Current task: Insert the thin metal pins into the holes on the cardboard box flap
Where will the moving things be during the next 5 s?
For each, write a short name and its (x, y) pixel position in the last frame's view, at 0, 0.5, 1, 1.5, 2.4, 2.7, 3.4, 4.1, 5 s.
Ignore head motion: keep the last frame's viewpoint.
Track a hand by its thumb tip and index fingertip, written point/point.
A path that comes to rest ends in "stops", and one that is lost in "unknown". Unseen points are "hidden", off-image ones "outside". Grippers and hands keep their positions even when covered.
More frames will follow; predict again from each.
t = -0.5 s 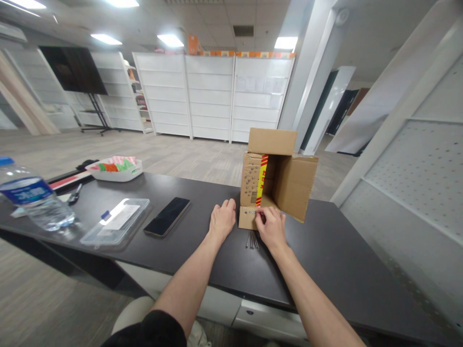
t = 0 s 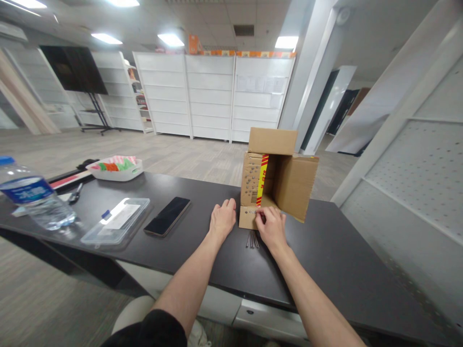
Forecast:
thin metal pin: (248, 240) (248, 240) hidden hidden (245, 230) (254, 216) (262, 211) stops
right hand: (259, 214)/(257, 215) (261, 214)/(259, 214) (256, 231)/(250, 229) (251, 237)/(245, 240) (249, 230)/(246, 232) (255, 218)/(253, 217) (265, 212)/(267, 203) (267, 209)/(270, 209) (263, 212)/(262, 211)

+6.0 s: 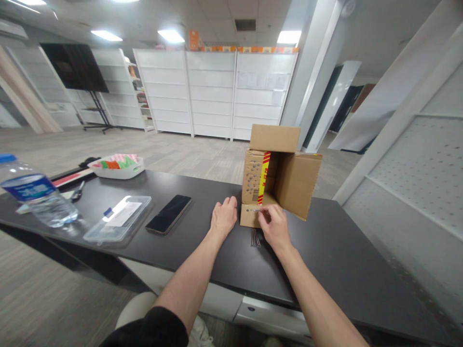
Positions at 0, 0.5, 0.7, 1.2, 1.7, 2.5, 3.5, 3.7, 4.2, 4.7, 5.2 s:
right hand: (261, 213)/(260, 214) (261, 213)/(260, 214) (261, 213)/(260, 214) (262, 213)/(260, 213) (262, 213)/(260, 213) (255, 224)/(251, 224) (253, 233)/(251, 237) stops

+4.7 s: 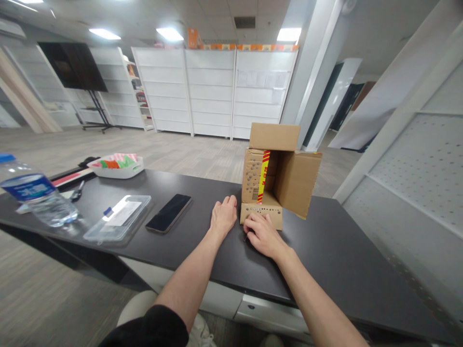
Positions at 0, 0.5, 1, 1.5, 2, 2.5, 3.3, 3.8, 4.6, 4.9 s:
thin metal pin: (246, 232) (244, 234) (252, 216) (260, 209) stops
right hand: (253, 231)/(248, 235) (252, 231)/(248, 234) (252, 218)/(252, 220) (259, 212)/(259, 211) (264, 210)/(264, 206) (265, 209)/(264, 209) (266, 209)/(264, 209) (265, 209)/(262, 209) (265, 209)/(263, 203) (266, 209)/(263, 205)

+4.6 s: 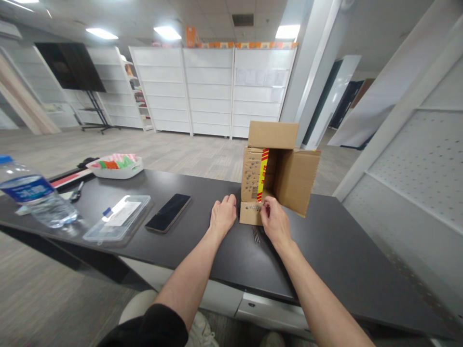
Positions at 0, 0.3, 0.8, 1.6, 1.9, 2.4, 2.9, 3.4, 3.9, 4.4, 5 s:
thin metal pin: (255, 235) (255, 235) (255, 235) (255, 235) (255, 235) (255, 235) (255, 235) hidden hidden hidden (246, 231)
right hand: (264, 208)/(262, 202) (265, 207)/(262, 203) (263, 207)/(261, 207) (263, 208)/(261, 209) (263, 208)/(260, 209) (265, 208)/(261, 208) (264, 211)/(260, 210) (260, 228)/(251, 223) (259, 230)/(249, 225) (255, 233)/(249, 235) (251, 233)/(247, 236)

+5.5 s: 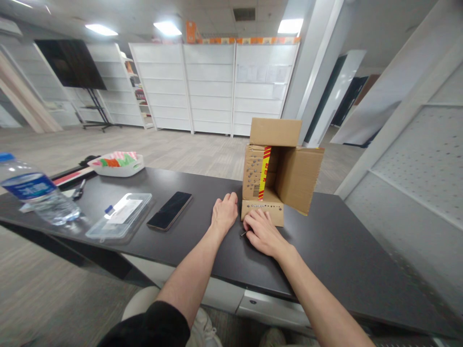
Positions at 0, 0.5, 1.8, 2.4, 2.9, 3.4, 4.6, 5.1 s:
thin metal pin: (245, 232) (253, 216) (265, 206) (264, 206) stops
right hand: (252, 231)/(248, 232) (255, 218)/(254, 219) (268, 206)/(268, 207) (267, 207)/(267, 207) (268, 207)/(265, 205) (269, 206)/(265, 204) (266, 207)/(259, 202) (264, 208)/(260, 206)

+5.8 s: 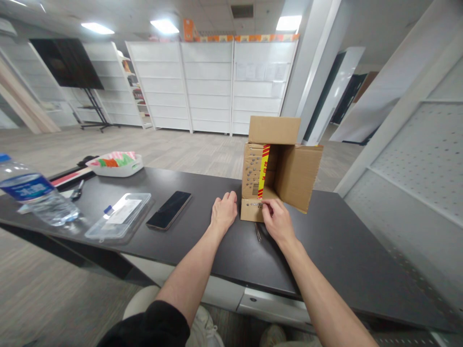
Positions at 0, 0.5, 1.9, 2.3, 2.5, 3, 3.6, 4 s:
right hand: (266, 206)/(261, 205) (267, 206)/(264, 206) (267, 207)/(264, 206) (267, 207)/(264, 206) (267, 207)/(264, 206) (265, 209)/(261, 209) (259, 219)/(256, 222) (258, 223)/(254, 226)

